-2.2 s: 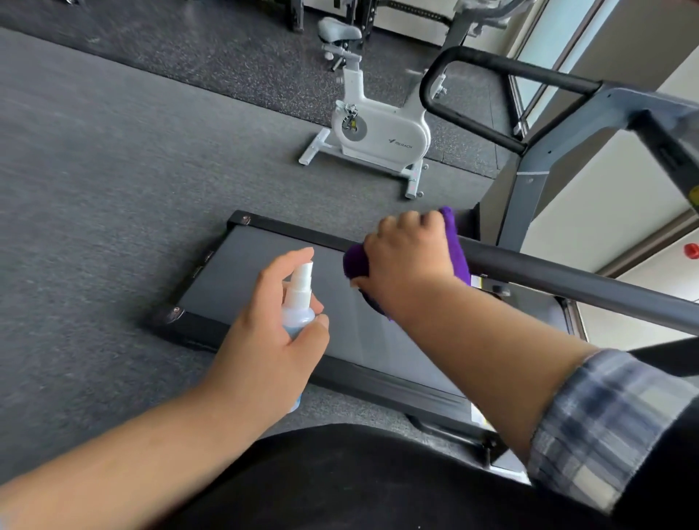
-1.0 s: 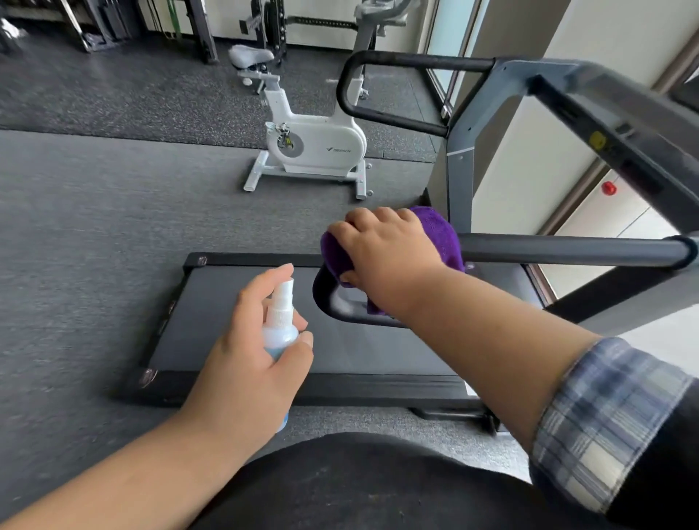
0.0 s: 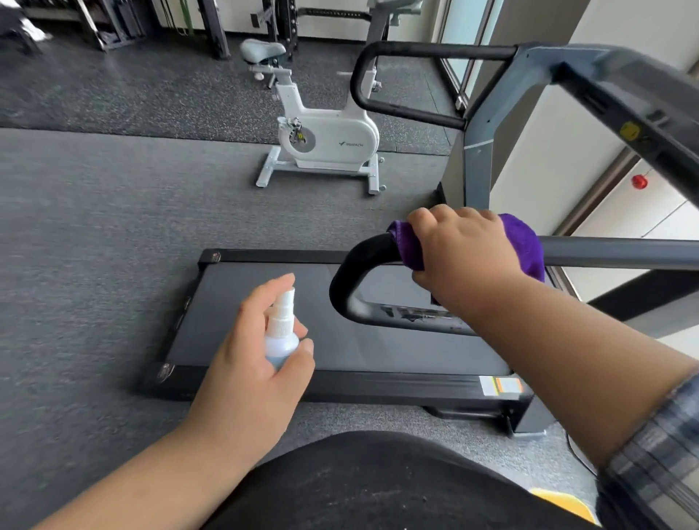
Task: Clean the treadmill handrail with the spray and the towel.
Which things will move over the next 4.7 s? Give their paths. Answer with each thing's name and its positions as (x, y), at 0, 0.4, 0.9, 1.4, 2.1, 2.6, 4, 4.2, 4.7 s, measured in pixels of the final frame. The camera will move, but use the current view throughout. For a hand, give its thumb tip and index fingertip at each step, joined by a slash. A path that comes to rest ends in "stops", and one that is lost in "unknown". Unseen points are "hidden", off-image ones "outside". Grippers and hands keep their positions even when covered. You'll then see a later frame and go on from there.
small spray bottle: (280, 348) (344, 337) (431, 346) (583, 356) (624, 383) outside outside outside outside
purple towel: (481, 245) (451, 244) (508, 244) (613, 250) (615, 249) (679, 271) outside outside outside
left hand: (308, 345)/(307, 290) (362, 341)/(384, 285) (439, 349)/(482, 292) (582, 352)/(626, 290) (608, 378)/(663, 319) outside outside outside outside
right hand: (418, 271)/(423, 230) (391, 265)/(384, 226) (442, 265)/(442, 228) (559, 271)/(554, 235) (546, 269)/(538, 236) (661, 272)/(655, 241) (648, 274)/(650, 240) (684, 270)/(691, 235) (631, 270)/(638, 238)

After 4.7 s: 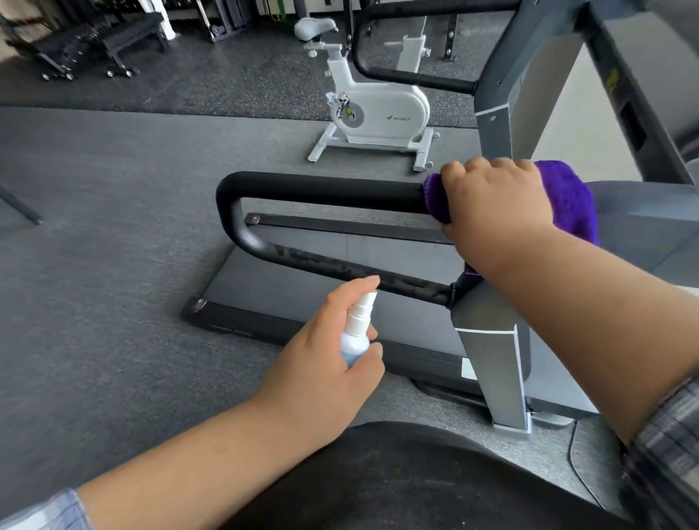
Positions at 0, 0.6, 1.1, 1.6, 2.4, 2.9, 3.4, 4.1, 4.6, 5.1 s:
small spray bottle: (353, 345) (197, 309) (103, 288) (84, 291) (164, 285) (286, 299) (375, 291) (352, 309) (338, 310) (312, 311)
purple towel: (535, 203) (370, 188) (270, 176) (263, 205) (253, 295) (339, 307) (392, 317) (399, 289) (393, 288) (375, 285)
left hand: (376, 346)/(384, 285) (227, 313)/(214, 254) (136, 292)/(116, 241) (120, 295)/(88, 244) (189, 296)/(179, 249) (318, 301)/(328, 261) (400, 297)/(416, 251) (370, 320)/(383, 276) (357, 320)/(365, 275) (332, 318)/(340, 273)
right hand: (460, 220)/(462, 186) (332, 216)/(314, 177) (226, 201)/(222, 187) (220, 243)/(227, 233) (271, 270)/(266, 266) (362, 279)/(351, 276) (422, 273)/(382, 274) (381, 285)/(396, 257) (394, 320)/(406, 261) (367, 302)/(369, 249)

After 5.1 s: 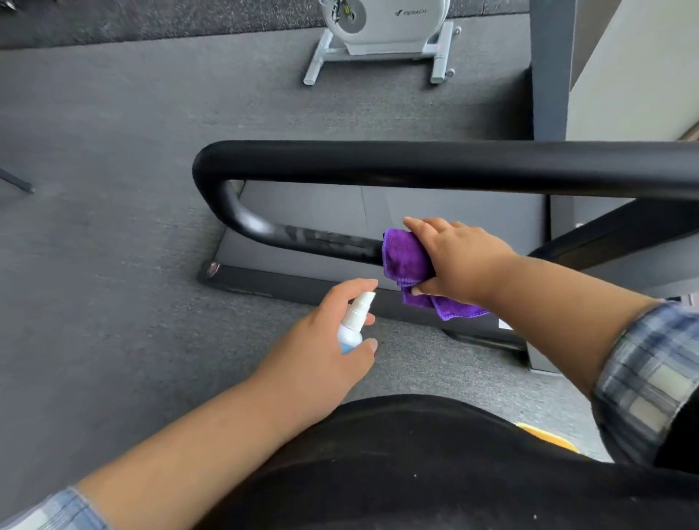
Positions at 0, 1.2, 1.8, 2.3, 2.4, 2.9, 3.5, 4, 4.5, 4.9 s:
small spray bottle: (348, 338) (270, 307) (238, 332) (202, 341) (197, 336) (143, 328) (146, 320) (140, 312) (156, 307) (174, 303)
purple towel: (417, 269) (349, 244) (343, 247) (244, 232) (234, 224) (236, 214) (268, 227) (263, 224) (285, 238) (309, 237)
left hand: (374, 340)/(381, 285) (300, 311)/(297, 256) (268, 333)/(260, 279) (235, 341)/(224, 289) (228, 337)/(219, 287) (177, 333)/(165, 286) (178, 329)/(169, 285) (171, 322)/(164, 275) (186, 318)/(179, 271) (207, 311)/(199, 269)
right hand: (409, 292)/(405, 220) (354, 267)/(312, 213) (357, 276)/(313, 226) (240, 227)/(248, 189) (235, 221)/(244, 184) (213, 219)/(243, 176) (276, 203)/(297, 180) (263, 249)/(263, 194) (256, 227)/(272, 202) (270, 255)/(290, 214)

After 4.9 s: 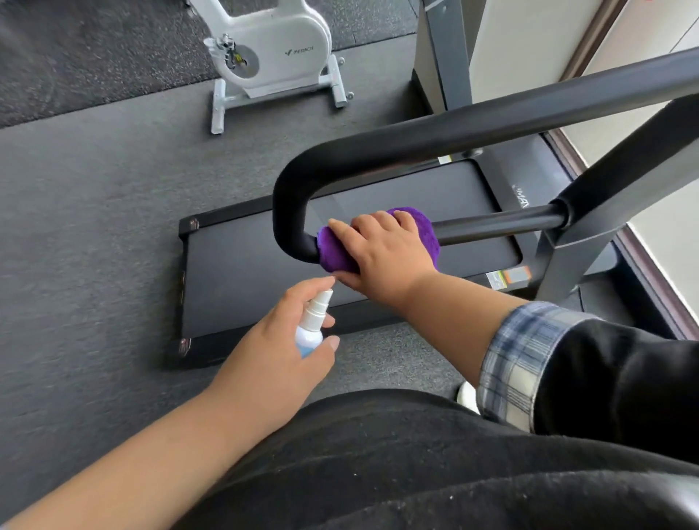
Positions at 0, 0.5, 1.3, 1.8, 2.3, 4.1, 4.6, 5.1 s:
small spray bottle: (308, 340) (420, 269) (530, 259) (476, 271) (335, 293) (427, 266) (390, 293) (443, 248)
purple towel: (371, 240) (451, 232) (457, 226) (468, 228) (344, 242) (401, 236) (391, 234) (390, 233)
left hand: (335, 339)/(338, 286) (437, 275)/(456, 215) (534, 268)/(566, 205) (487, 274)/(501, 210) (362, 299)/(373, 239) (446, 270)/(458, 208) (411, 292)/(412, 233) (461, 254)/(480, 192)
right hand: (337, 273)/(341, 225) (432, 260)/(425, 215) (453, 258)/(434, 207) (466, 251)/(452, 200) (321, 270)/(303, 202) (405, 257)/(395, 209) (369, 262)/(347, 210) (418, 244)/(408, 228)

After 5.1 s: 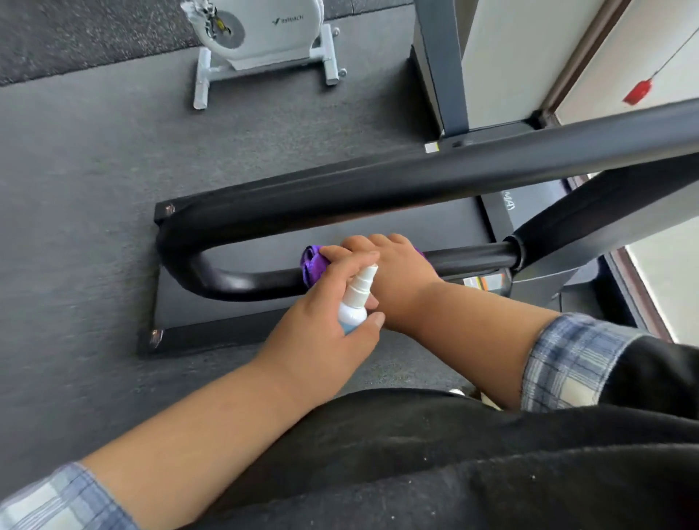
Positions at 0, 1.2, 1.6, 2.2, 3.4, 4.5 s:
small spray bottle: (351, 316) (258, 357) (354, 334) (429, 329) (196, 365) (288, 305)
purple towel: (328, 266) (256, 283) (346, 261) (447, 262) (259, 279) (444, 287)
left hand: (380, 315)/(389, 261) (294, 356)/(290, 300) (383, 341)/(406, 291) (451, 336)/(485, 279) (236, 367)/(238, 306) (305, 304)/(294, 256)
right hand: (355, 281)/(349, 260) (254, 313)/(227, 253) (356, 293)/(341, 246) (449, 291)/(451, 233) (233, 322)/(229, 250) (447, 295)/(435, 245)

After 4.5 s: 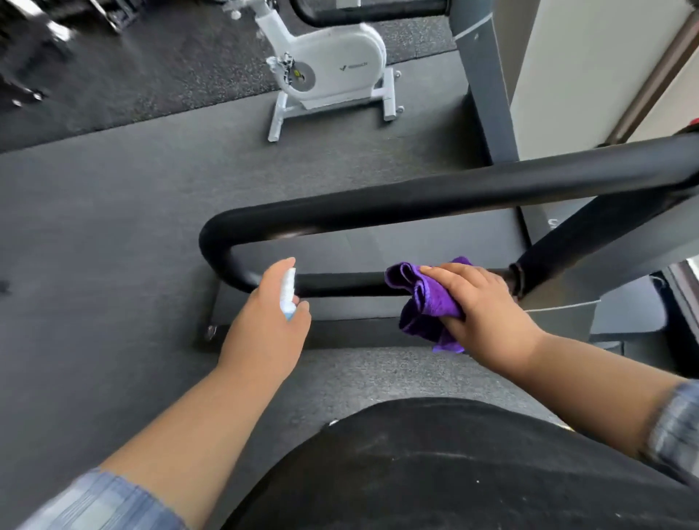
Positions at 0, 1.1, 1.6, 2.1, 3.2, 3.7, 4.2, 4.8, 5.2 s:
small spray bottle: (287, 301) (359, 287) (428, 278) (446, 279) (313, 332) (230, 345) (282, 330) (239, 382) (217, 389)
purple towel: (430, 303) (449, 349) (502, 353) (508, 338) (384, 285) (291, 282) (334, 282) (269, 280) (247, 284)
left hand: (302, 302)/(296, 261) (356, 290)/(368, 258) (430, 284)/(439, 248) (456, 283)/(464, 248) (337, 330)/(342, 288) (260, 341)/(257, 300) (310, 334)/(311, 295) (267, 374)/(259, 334) (247, 380)/(238, 343)
right hand: (435, 311)/(422, 263) (452, 362)/(435, 309) (505, 366)/(498, 311) (514, 352)/(511, 295) (368, 300)/(372, 248) (270, 304)/(262, 251) (329, 306)/(317, 256) (261, 270)/(266, 252) (240, 292)/(251, 256)

